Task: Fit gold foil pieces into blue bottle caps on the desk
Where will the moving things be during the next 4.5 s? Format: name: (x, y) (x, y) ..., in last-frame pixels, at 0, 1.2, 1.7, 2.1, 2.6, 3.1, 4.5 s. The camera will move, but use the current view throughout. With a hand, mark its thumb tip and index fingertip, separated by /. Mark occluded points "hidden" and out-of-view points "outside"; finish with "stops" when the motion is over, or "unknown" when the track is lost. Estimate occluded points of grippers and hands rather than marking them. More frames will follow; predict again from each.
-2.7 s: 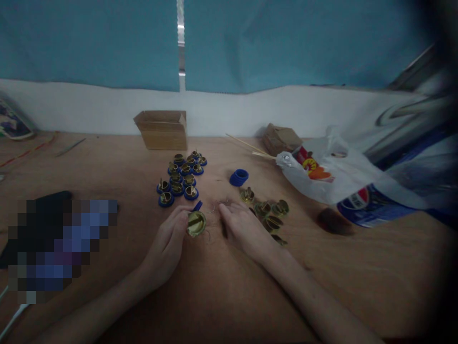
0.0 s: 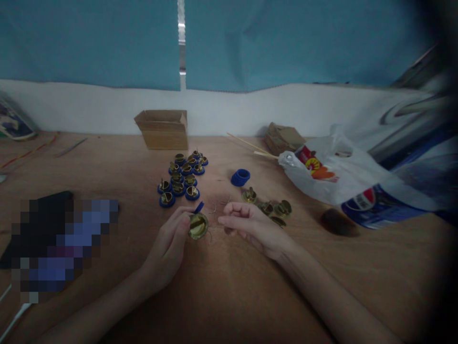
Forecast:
left hand: (188, 214)/(203, 217) (188, 216)/(205, 222) stops
right hand: (217, 222)/(225, 220) (222, 218)/(224, 210) (222, 218)/(225, 211) (219, 216)/(228, 215) stops

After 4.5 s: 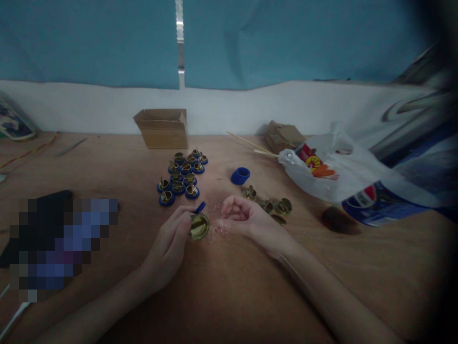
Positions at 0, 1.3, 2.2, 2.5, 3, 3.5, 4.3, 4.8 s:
right hand: (216, 224)/(225, 214) (226, 213)/(230, 204) (224, 208)/(224, 208) (224, 208)/(223, 209) (220, 209)/(224, 214) (228, 218)/(228, 222) (228, 220)/(225, 223) (226, 217)/(224, 221)

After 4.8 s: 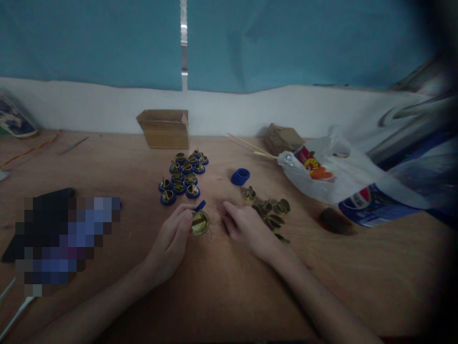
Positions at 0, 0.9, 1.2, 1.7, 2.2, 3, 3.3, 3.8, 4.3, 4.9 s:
right hand: (227, 217)/(225, 221) (231, 220)/(222, 217) (230, 217)/(221, 213) (231, 218)/(228, 218) (242, 217)/(234, 215) (239, 220)/(229, 222) (234, 217)/(230, 225) (239, 224)/(228, 227) (233, 220)/(224, 226) (235, 216)/(224, 218)

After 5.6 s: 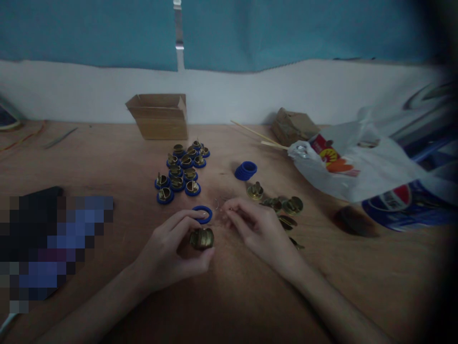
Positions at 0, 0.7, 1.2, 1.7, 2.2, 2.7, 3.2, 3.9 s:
gold foil piece: (202, 239) (203, 243) (200, 227) (195, 224) (192, 219) (195, 226) (272, 257) (272, 262)
blue ring-shaped cap: (203, 214) (233, 205) (256, 166) (250, 167) stops
left hand: (205, 248)/(203, 235) (207, 251)/(207, 234) (205, 239)/(205, 225) (202, 232)/(197, 219) (197, 223)/(192, 211) (200, 233)/(207, 215) (183, 208)/(187, 195) (172, 196)/(163, 195)
right hand: (229, 212)/(223, 218) (241, 202)/(231, 197) (257, 162)/(270, 172) (262, 154)/(261, 160) (215, 212)/(209, 214) (202, 233)/(199, 230) (280, 243)/(281, 254) (275, 231)/(265, 221)

